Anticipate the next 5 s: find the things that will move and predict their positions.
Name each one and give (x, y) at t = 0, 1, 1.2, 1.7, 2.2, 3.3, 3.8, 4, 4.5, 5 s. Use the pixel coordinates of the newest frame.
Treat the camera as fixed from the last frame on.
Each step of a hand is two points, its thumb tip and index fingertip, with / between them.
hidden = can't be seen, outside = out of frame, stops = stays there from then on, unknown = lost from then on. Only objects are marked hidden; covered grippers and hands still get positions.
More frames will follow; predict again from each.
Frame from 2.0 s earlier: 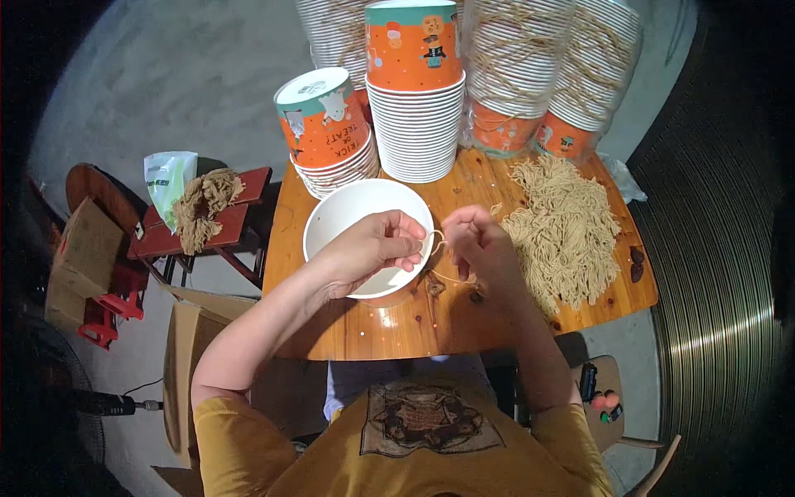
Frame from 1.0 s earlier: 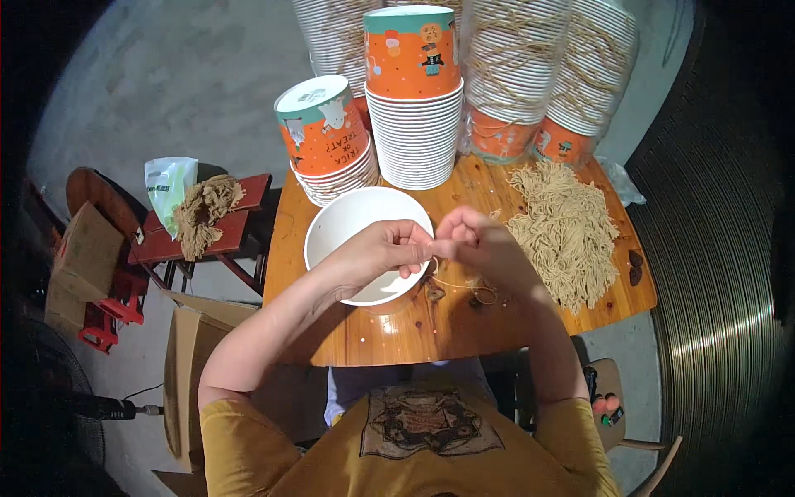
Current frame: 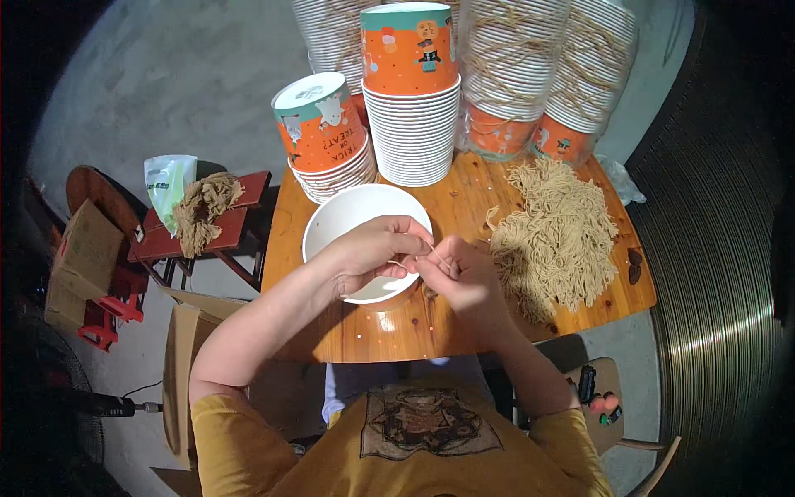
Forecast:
piece of tan twine: (429, 255) (435, 251) (436, 251) (422, 256) (438, 248) stops
left hand: (423, 248)/(428, 245) (426, 252)/(429, 245) (424, 251)/(429, 245) (427, 246)/(430, 242) (434, 246)/(431, 240) (426, 248)/(423, 242) (423, 244)/(421, 241) (425, 244)/(424, 241) (428, 242)/(429, 221) (427, 251)/(428, 221)
right hand: (421, 268)/(432, 272) (441, 260)/(446, 261) (430, 261)/(437, 265) (416, 271)/(425, 265) (449, 246)/(451, 245) (440, 248)/(446, 245) (439, 247)/(445, 245) (439, 248)/(445, 246) stops

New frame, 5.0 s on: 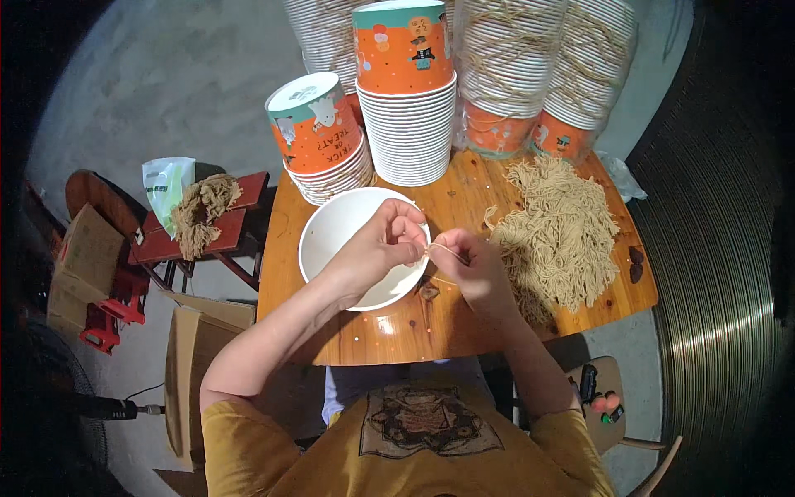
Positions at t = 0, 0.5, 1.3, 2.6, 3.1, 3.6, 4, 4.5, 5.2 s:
left hand: (421, 252)/(422, 222) (421, 253)/(421, 224) (425, 251)/(420, 227) (424, 251)/(420, 227) (424, 253)/(421, 229) (430, 255)/(426, 237) (427, 256)/(424, 240) (430, 251)/(424, 236) (432, 256)/(429, 233)
right hand: (434, 251)/(436, 251) (441, 252)/(443, 246) (436, 257)/(441, 248) (440, 250)/(439, 254) (443, 236)/(443, 250) (443, 240)/(441, 252) (442, 236)/(441, 251) (441, 240)/(442, 255) (448, 246)/(447, 243)

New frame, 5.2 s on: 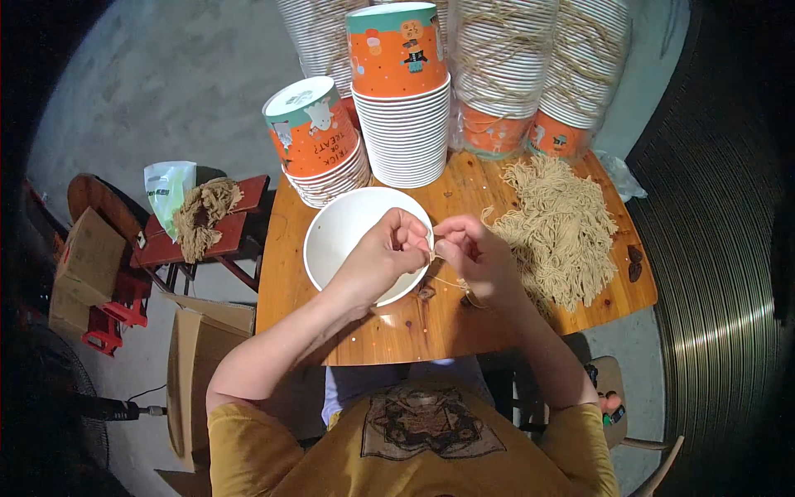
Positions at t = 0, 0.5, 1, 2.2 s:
left hand: (426, 256)/(423, 234) (423, 256)/(420, 236) (426, 260)/(422, 241) (430, 269)/(425, 252)
right hand: (443, 246)/(441, 244) (442, 255)/(443, 248) (440, 262)/(436, 250) (443, 253)/(442, 253)

